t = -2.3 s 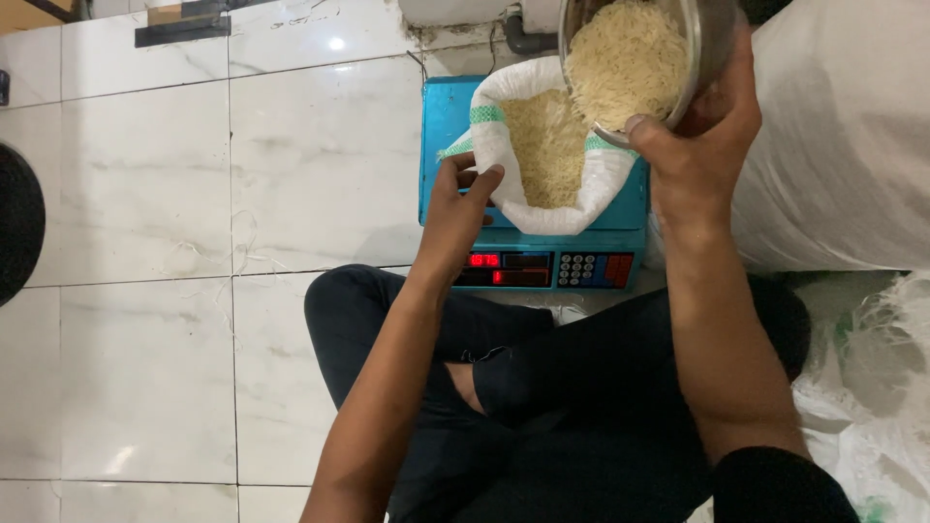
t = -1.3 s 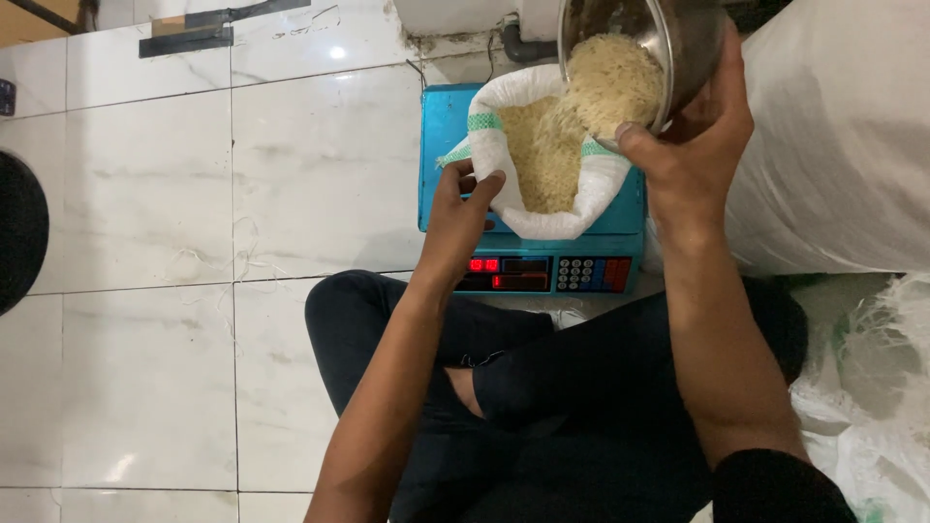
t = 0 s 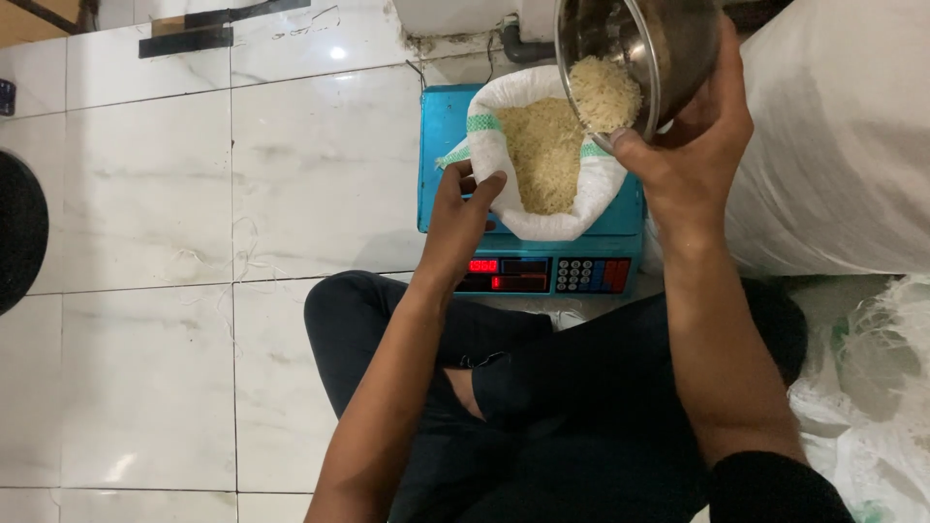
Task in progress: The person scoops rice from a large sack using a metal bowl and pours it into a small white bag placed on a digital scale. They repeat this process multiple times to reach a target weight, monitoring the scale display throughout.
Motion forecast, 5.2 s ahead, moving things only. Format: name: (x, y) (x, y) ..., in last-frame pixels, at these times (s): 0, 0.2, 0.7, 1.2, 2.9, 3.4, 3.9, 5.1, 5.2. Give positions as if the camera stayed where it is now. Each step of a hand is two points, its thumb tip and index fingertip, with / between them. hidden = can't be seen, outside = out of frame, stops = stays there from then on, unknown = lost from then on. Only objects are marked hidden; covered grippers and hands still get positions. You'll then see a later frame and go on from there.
metal bowl: (636, 61) (635, 61) (633, 59) (635, 58) hidden hidden hidden (618, 77) (621, 76)
left hand: (498, 173)/(487, 164) (498, 174)/(487, 163) (498, 171)/(488, 162) (498, 171)/(489, 162) (478, 173)/(481, 169) (491, 171)/(491, 166) (488, 173)/(488, 169) stops

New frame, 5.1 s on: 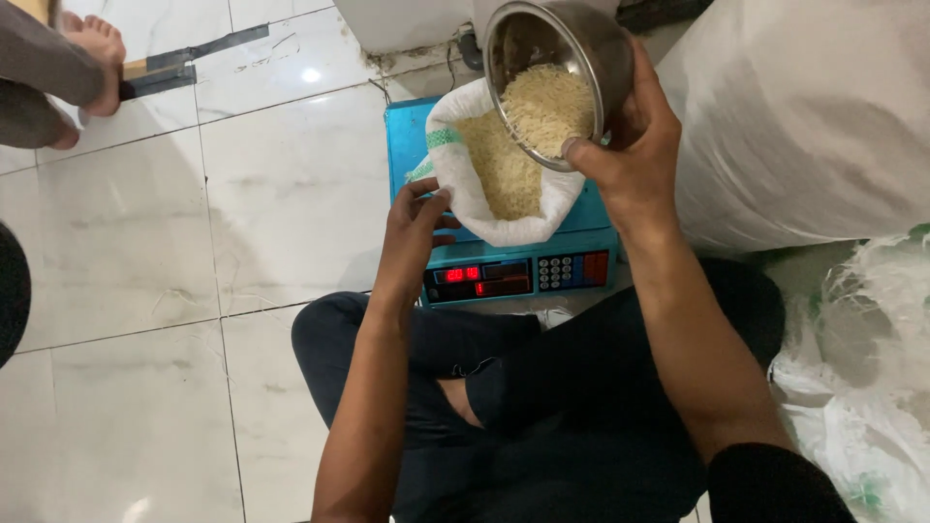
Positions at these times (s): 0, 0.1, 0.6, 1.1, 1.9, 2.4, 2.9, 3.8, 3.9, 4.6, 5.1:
metal bowl: (557, 83) (559, 81) (566, 80) (561, 82) outside hidden hidden (501, 96) (501, 105) (512, 134) (621, 62)
small white bag with green stripes: (503, 164) (504, 164) (494, 169) (486, 173) (509, 168) (495, 171) (490, 178) (465, 163) (461, 162) (477, 171) (488, 164)
left hand: (443, 191)/(443, 183) (445, 191)/(444, 183) (451, 194)/(443, 185) (444, 194)/(444, 187) (473, 205)/(478, 196) (456, 203)/(458, 195) (452, 182)/(458, 182) (448, 177)/(464, 173) (448, 176)/(464, 173) (460, 179)/(472, 177) (419, 187)/(433, 181)
right hand: (570, 143)/(623, 35) (574, 142)/(623, 35) (581, 140)/(634, 39) (581, 143)/(608, 51) outside unknown

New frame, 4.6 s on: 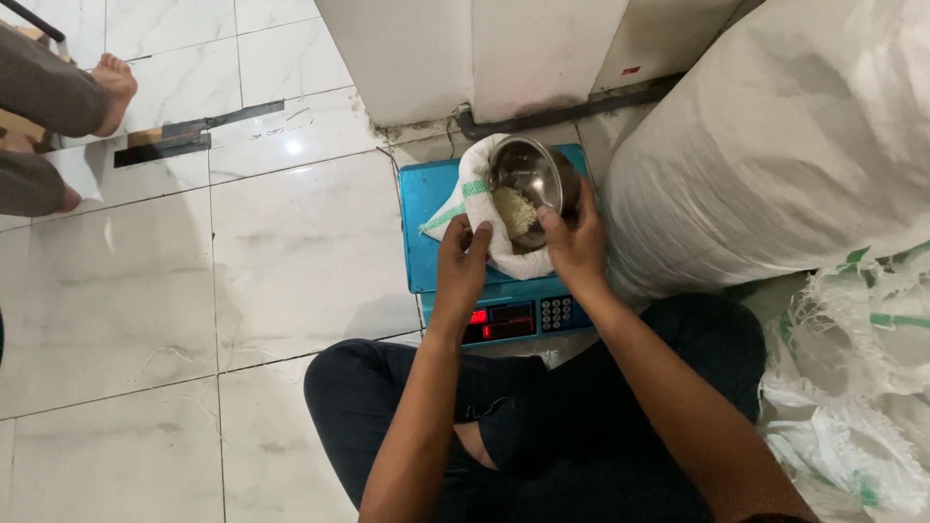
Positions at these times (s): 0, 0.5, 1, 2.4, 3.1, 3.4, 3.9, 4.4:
metal bowl: (532, 186) (617, 132) (618, 141) (570, 153) (565, 160) (579, 153) hidden hidden
left hand: (484, 225)/(492, 224) (452, 230)/(461, 227) (458, 234)/(466, 231) (467, 233)/(473, 234) (464, 233)/(472, 233) (464, 234)/(472, 235) (468, 234)/(476, 229) (472, 234)/(479, 229)
right hand: (539, 205)/(565, 169) (673, 144)/(623, 139) (645, 170)/(627, 142) (586, 185)/(591, 143) (575, 191)/(597, 132) (612, 174)/(593, 171) unknown

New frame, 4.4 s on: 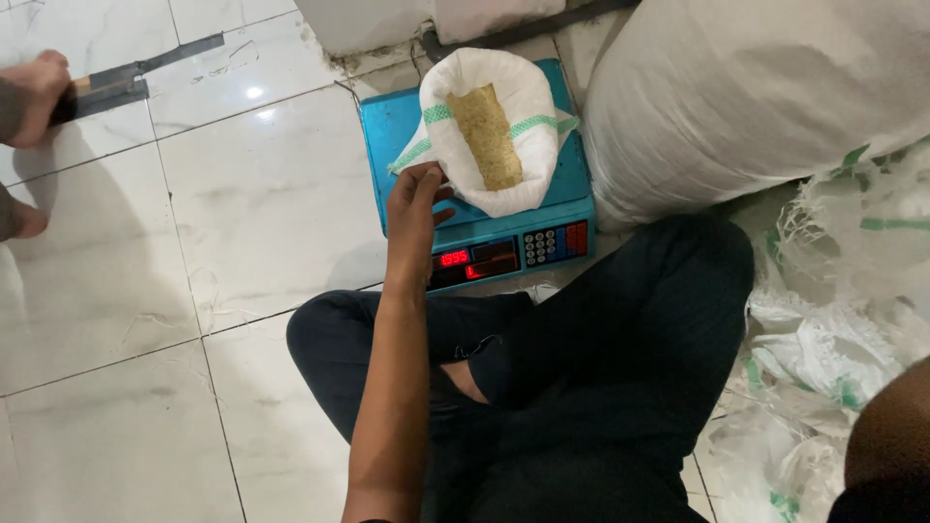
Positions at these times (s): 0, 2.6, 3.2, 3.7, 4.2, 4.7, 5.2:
small white bag with green stripes: (488, 131) (485, 140) (480, 152) (488, 150) (489, 152) (484, 180) (486, 139)
left hand: (432, 171)/(442, 166) (452, 138)/(445, 125) (404, 143)/(423, 151) (408, 139)/(382, 111) (411, 152)/(400, 142) (347, 198)/(345, 193) (385, 290)/(282, 78)
right hand: outside outside (517, 105)/(535, 82) (555, 95)/(579, 56) (571, 70)/(580, 28) (602, 95)/(607, 71) (588, 75)/(612, 32)

